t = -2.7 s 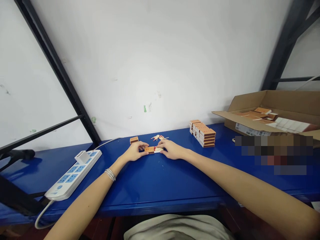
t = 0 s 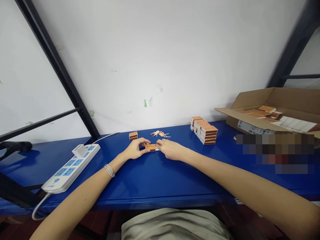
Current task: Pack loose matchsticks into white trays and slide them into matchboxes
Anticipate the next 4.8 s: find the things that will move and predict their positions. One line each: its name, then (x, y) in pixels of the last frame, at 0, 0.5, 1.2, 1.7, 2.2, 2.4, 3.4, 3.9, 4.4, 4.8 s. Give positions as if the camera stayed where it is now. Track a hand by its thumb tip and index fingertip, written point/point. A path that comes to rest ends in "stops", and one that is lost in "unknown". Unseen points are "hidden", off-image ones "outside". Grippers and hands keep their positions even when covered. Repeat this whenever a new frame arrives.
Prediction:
left hand: (150, 150)/(151, 143) (150, 152)/(150, 143) (150, 152)/(150, 143) (151, 152)/(149, 143) (152, 152)/(150, 143) (153, 153)/(151, 143) (152, 152)/(152, 143) (156, 156)/(154, 143) stops
right hand: (163, 148)/(158, 148) (161, 149)/(157, 149) (161, 147)/(154, 144) (159, 147)/(156, 149) (159, 148)/(157, 141) (157, 149)/(155, 141) (158, 149)/(156, 144) (158, 153)/(155, 147) (157, 154)/(154, 146) (157, 153)/(154, 144)

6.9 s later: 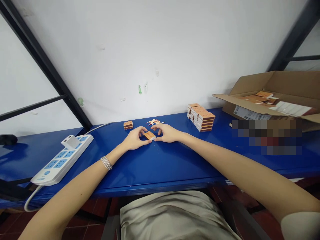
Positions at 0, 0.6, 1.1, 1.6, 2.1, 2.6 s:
orange matchbox sleeve: (150, 135) (133, 126) (124, 120) (127, 122) stops
left hand: (151, 142)/(147, 132) (134, 131)/(131, 127) (125, 122)/(122, 119) (128, 125)/(125, 120) (131, 124)/(126, 120) (140, 135)/(133, 136)
right hand: (154, 142)/(150, 130) (153, 139)/(150, 131) (153, 139)/(151, 132) (153, 139)/(151, 132) (153, 142)/(151, 138) (157, 128)/(154, 125)

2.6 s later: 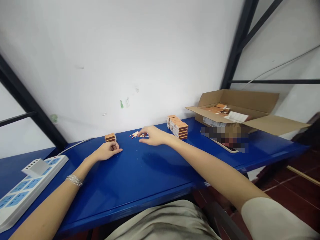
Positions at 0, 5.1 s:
right hand: (141, 141)/(137, 139) (169, 106)/(172, 102)

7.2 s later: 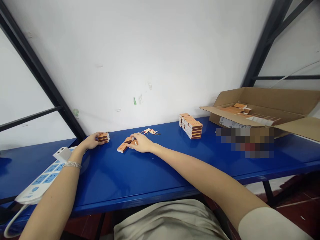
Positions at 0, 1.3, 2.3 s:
orange matchbox sleeve: (102, 135) (172, 121) (178, 119)
small stack of orange matchboxes: (103, 139) (172, 125) (178, 123)
bunch of three orange matchboxes: (127, 143) (150, 137) (150, 137)
left hand: (106, 144)/(105, 135) (171, 128)/(169, 122) (159, 132)/(158, 127)
right hand: (126, 146)/(129, 139) (196, 95)/(196, 100) (208, 93)/(208, 95)

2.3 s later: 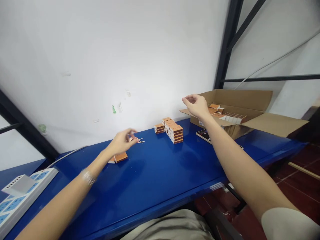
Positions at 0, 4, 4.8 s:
bunch of three orange matchboxes: (119, 157) (119, 157) (110, 159)
handful of orange matchboxes: hidden (173, 102) (111, 152)
left hand: (140, 142)/(139, 136) (135, 165)/(131, 162) (109, 171)/(112, 144)
right hand: (183, 98)/(184, 99) (164, 112)/(170, 106) (103, 158)/(109, 142)

